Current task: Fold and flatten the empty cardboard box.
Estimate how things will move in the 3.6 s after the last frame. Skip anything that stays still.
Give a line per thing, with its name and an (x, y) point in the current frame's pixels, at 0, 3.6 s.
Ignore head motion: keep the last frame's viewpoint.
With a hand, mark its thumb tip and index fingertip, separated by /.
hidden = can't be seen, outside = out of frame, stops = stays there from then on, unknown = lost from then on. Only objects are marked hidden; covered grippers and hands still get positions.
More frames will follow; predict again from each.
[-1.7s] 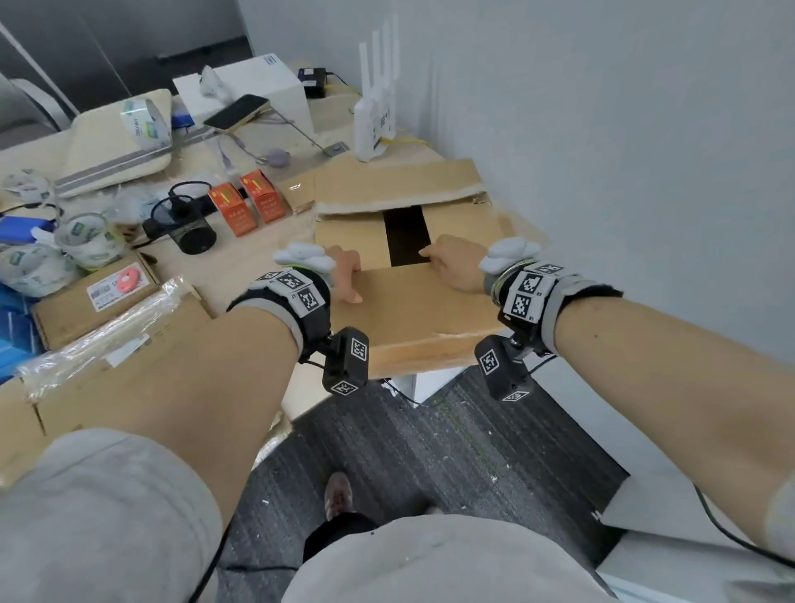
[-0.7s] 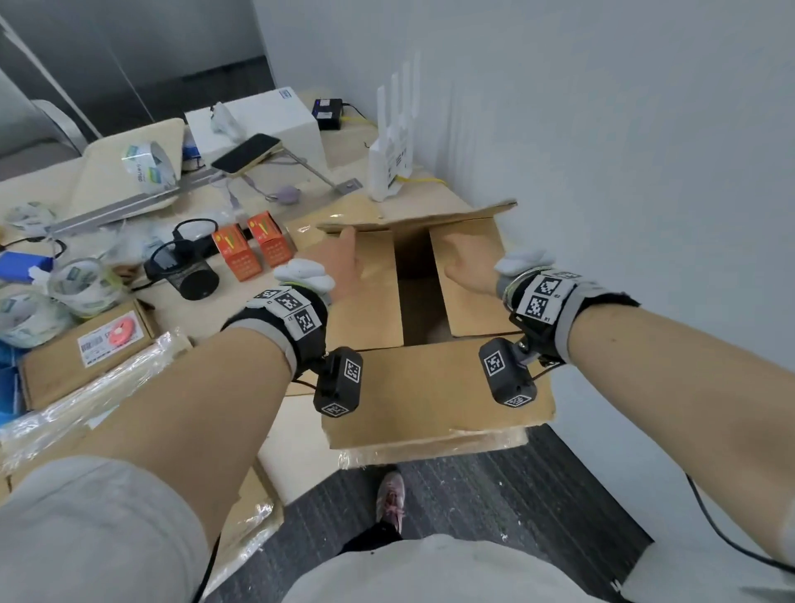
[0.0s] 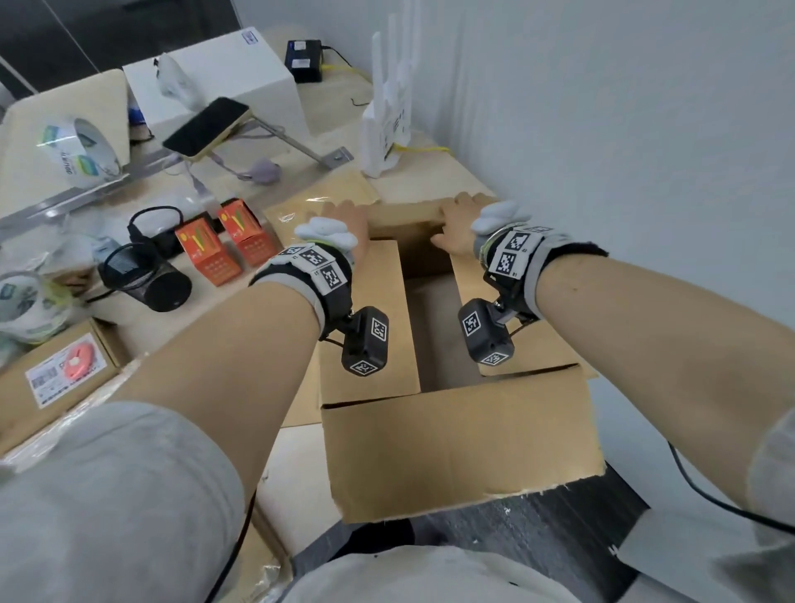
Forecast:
brown PICO cardboard box: (447, 348) (375, 292)
left hand: (359, 229)/(357, 221) (200, 160)/(151, 208)
right hand: (434, 235)/(447, 216) (550, 178)/(561, 119)

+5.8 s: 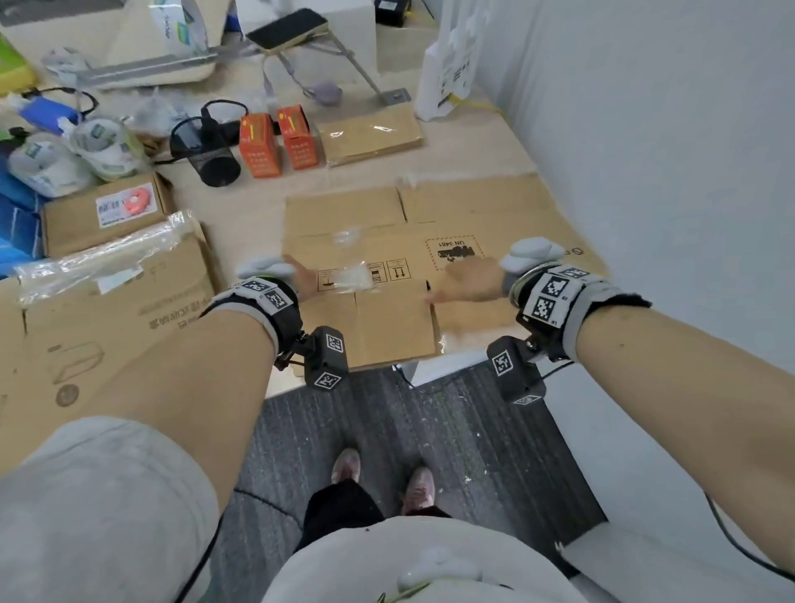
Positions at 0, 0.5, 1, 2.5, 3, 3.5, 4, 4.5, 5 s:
brown PICO cardboard box: (429, 264) (412, 259) (406, 264) (374, 196) (356, 237) (388, 237) (397, 230) (372, 233) (372, 233)
right hand: (414, 303)/(447, 293) (344, 309)/(377, 263) (321, 321)/(352, 275) (341, 282)/(337, 226) (301, 317)/(331, 273) (357, 327)/(381, 289) (375, 293)/(391, 283) (243, 300)/(252, 275) (183, 335)/(200, 309)

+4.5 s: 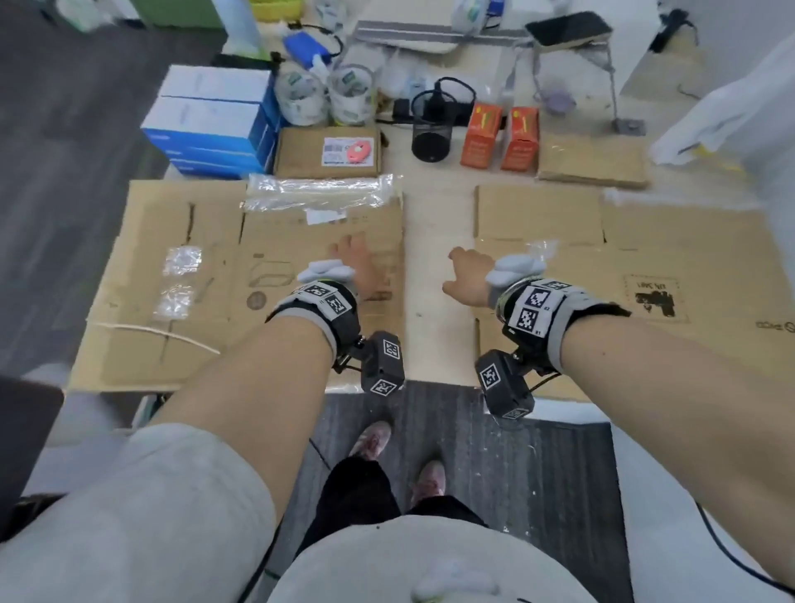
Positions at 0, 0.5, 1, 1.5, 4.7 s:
flattened cardboard stack with Chinese print: (248, 280) (248, 280) (220, 286) (229, 280) (675, 282)
left hand: (368, 270)/(352, 238) (254, 308)/(236, 299) (142, 353)/(132, 368) (130, 285)/(89, 289) (550, 250)/(480, 252)
right hand: (439, 283)/(450, 261) (369, 289)/(387, 270) (351, 283)/(394, 256) (351, 270)/(400, 261) outside

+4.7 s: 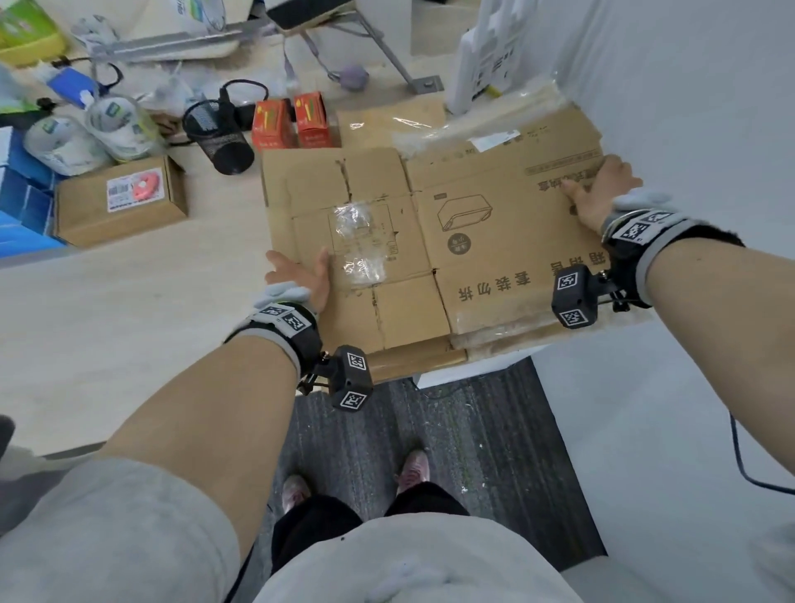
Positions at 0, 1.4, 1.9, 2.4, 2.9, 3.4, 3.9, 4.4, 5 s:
flattened cardboard stack with Chinese print: (435, 236) (408, 242) (425, 257) (427, 257) (425, 265) (424, 277) (419, 231) (432, 273) (435, 268)
left hand: (323, 240)/(268, 262) (358, 165)/(356, 140) (395, 187)/(381, 173) (412, 165)/(387, 149) (406, 177)/(385, 155) (415, 204)/(395, 166) (397, 130)/(394, 94) (417, 207)/(412, 177) (417, 193)/(392, 152)
right hand: (563, 185)/(603, 173) (457, 329)/(493, 343) (457, 318)/(481, 347) (461, 312)/(491, 352) (489, 326)/(495, 348) (480, 335)/(500, 366) (477, 288)/(509, 313) (477, 329)/(497, 369) (486, 335)/(501, 369)

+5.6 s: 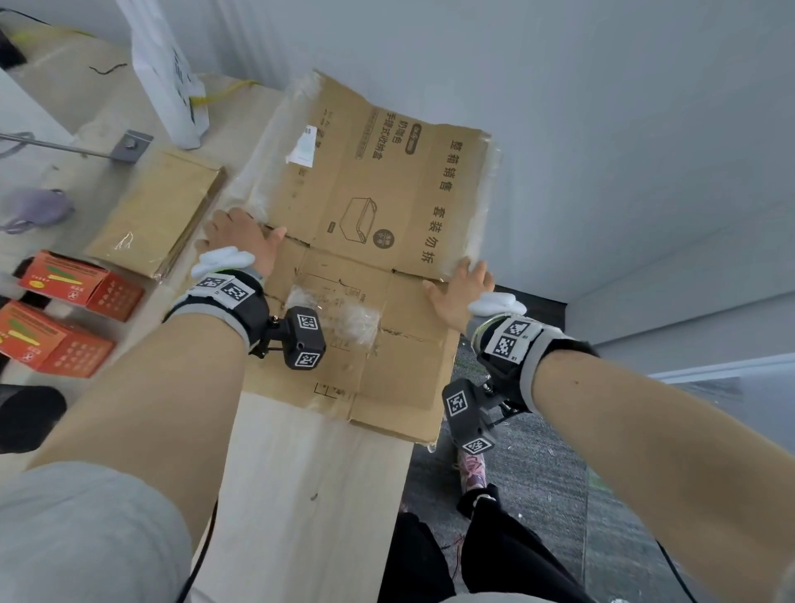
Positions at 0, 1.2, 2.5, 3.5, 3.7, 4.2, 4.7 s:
flattened cardboard stack with Chinese print: (354, 261) (397, 285) (586, 321) (509, 342) (498, 341) (496, 357) (504, 359)
left hand: (287, 228)/(232, 223) (316, 250)/(258, 263) (522, 276)/(478, 259) (469, 321)/(460, 298) (461, 322)/(451, 302) (462, 344)/(452, 325) (472, 348)/(466, 338)
right hand: (428, 281)/(470, 264) (466, 263)/(505, 269) (662, 323)/(677, 320) (551, 358)/(562, 349) (537, 357)/(549, 346) (533, 370)/(544, 359) (537, 375)/(551, 366)

